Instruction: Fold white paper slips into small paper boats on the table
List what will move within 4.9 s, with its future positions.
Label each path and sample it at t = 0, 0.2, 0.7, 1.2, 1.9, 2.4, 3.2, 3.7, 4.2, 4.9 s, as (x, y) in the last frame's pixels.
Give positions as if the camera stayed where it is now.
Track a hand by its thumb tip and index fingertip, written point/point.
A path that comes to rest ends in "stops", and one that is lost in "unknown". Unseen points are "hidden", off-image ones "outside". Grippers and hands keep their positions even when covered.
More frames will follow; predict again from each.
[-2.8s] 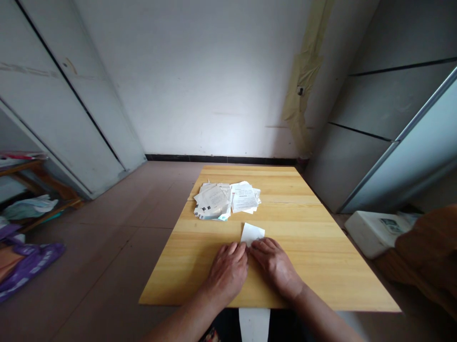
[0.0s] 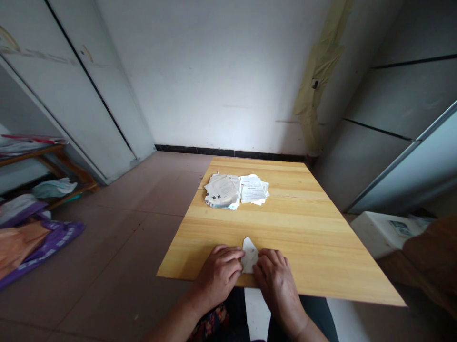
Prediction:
left hand: (239, 266)/(242, 274) (240, 268)/(242, 276) (239, 267)/(243, 273) (240, 271)/(247, 272) (236, 272)/(248, 272) (235, 276)/(247, 274) (232, 271)/(246, 272) (233, 270)/(246, 270) (244, 267)/(246, 265) (243, 264)/(250, 265)
right hand: (259, 262)/(257, 269) (260, 260)/(257, 266) (263, 262)/(260, 272) (264, 262)/(260, 271) (264, 259)/(260, 267) (263, 258)/(260, 267) (263, 258)/(259, 266) (268, 277)/(264, 280) (257, 276)/(252, 278) (257, 278)/(252, 280)

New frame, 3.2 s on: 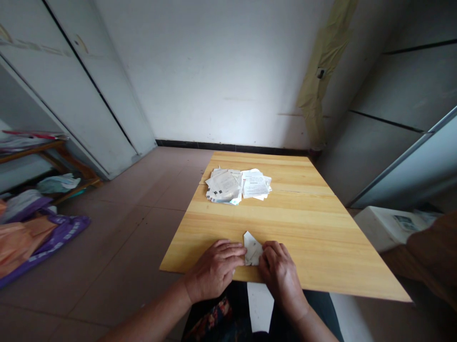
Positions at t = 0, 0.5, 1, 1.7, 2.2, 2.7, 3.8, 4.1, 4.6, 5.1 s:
left hand: (234, 266)/(248, 267) (235, 265)/(248, 265) (246, 262)/(248, 260) (245, 259)/(252, 260) (245, 261)/(251, 262) (236, 263)/(247, 265) (237, 263)/(244, 267) (236, 263)/(244, 268) (236, 269)/(247, 267) (238, 267)/(246, 268)
right hand: (265, 253)/(261, 261) (270, 272)/(266, 275) (259, 271)/(254, 273) (259, 273)/(254, 275) (260, 272)/(249, 258) (257, 269)/(249, 257) (263, 260)/(261, 268) (264, 257)/(261, 265) (264, 257)/(261, 265) (264, 258)/(264, 262)

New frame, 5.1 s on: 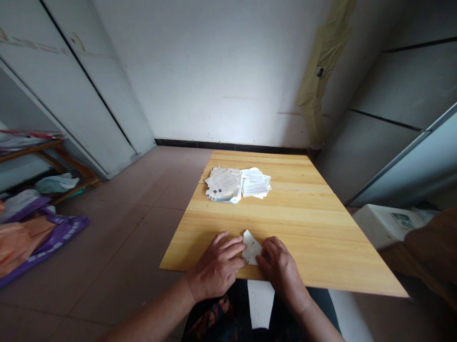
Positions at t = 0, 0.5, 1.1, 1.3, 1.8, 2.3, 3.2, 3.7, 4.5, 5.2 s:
left hand: (238, 264)/(246, 265) (243, 272)/(246, 275) (244, 272)/(248, 273) (244, 272)/(247, 274) (244, 273)/(251, 272) (244, 274)/(252, 269) (239, 275)/(248, 262) (242, 276)/(244, 270) (243, 263)/(244, 259) (240, 233)/(239, 241)
right hand: (264, 255)/(264, 260) (263, 254)/(264, 261) (260, 256)/(257, 262) (263, 266)/(254, 264) (261, 277)/(257, 262) (269, 270)/(264, 265) (244, 277)/(244, 255) (244, 258)/(243, 242) (248, 245)/(242, 237) (255, 254)/(253, 242)

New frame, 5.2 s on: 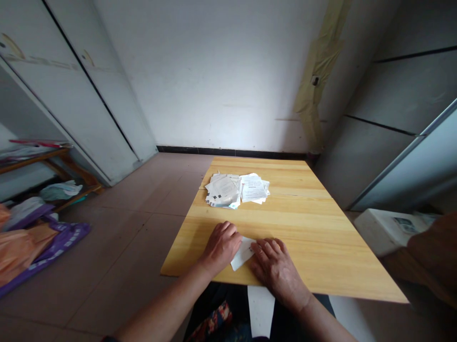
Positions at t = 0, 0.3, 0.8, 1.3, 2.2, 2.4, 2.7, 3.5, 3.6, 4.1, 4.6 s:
folded white paper slip: (243, 252) (247, 249) (253, 249) (253, 248) stops
left hand: (239, 239)/(238, 246) (239, 244)/(243, 248) (245, 257)/(248, 253) (244, 253)/(247, 252) (245, 250)/(246, 254) (245, 249)/(245, 253) (246, 249)/(245, 253) (243, 244)/(244, 248) stops
right hand: (254, 259)/(252, 247) (255, 265)/(254, 255) (263, 263)/(261, 259) (263, 256)/(268, 265) (263, 254)/(265, 260) (261, 256)/(264, 260) (265, 253)/(264, 259) (268, 244)/(269, 253) (268, 243)/(270, 253) (271, 241)/(271, 250) (274, 243)/(273, 251)

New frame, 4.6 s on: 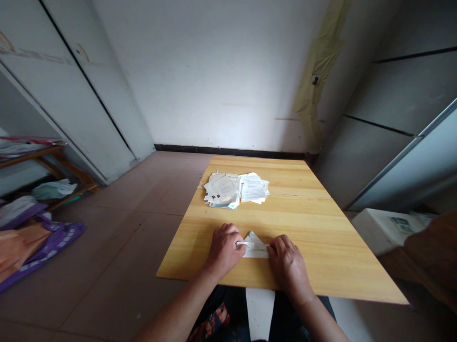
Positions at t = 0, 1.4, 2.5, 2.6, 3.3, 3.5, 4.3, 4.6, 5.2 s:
folded white paper slip: (254, 246) (248, 245) (252, 245) (254, 245) (250, 241) (251, 245) (256, 260) (253, 275) (257, 247)
left hand: (240, 243)/(240, 248) (234, 243)/(233, 247) (248, 264)/(256, 254) (249, 263)/(256, 253) (247, 262)/(253, 256) (245, 264)/(253, 255) (255, 293)/(256, 264) (244, 283)/(252, 284) (252, 249)/(253, 230)
right hand: (273, 244)/(272, 251) (257, 255)/(252, 251) (266, 256)/(260, 252) (271, 256)/(264, 252) (256, 257)/(249, 250) (262, 257)/(253, 251) (264, 273)/(259, 266) (264, 281)/(256, 277) (259, 256)/(260, 262)

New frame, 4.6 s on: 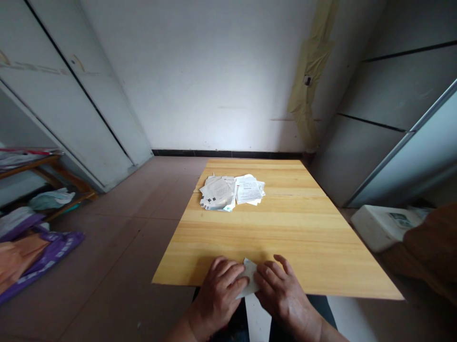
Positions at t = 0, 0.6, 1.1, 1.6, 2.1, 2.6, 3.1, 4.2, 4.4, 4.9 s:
folded white paper slip: (249, 277) (253, 249) (253, 242) (255, 237) stops
left hand: (241, 286)/(249, 286) (247, 251)/(248, 232) (254, 240)/(255, 219) (247, 231)/(256, 222) (249, 240)/(253, 245) (248, 241)/(254, 245) (248, 240)/(254, 247) (244, 237)/(245, 244) stops
right hand: (260, 283)/(253, 279) (255, 257)/(256, 264) (277, 241)/(267, 230) (265, 237)/(264, 240) (263, 238)/(263, 242) (269, 245)/(263, 239) (272, 242)/(269, 245) (270, 232)/(271, 237) stops

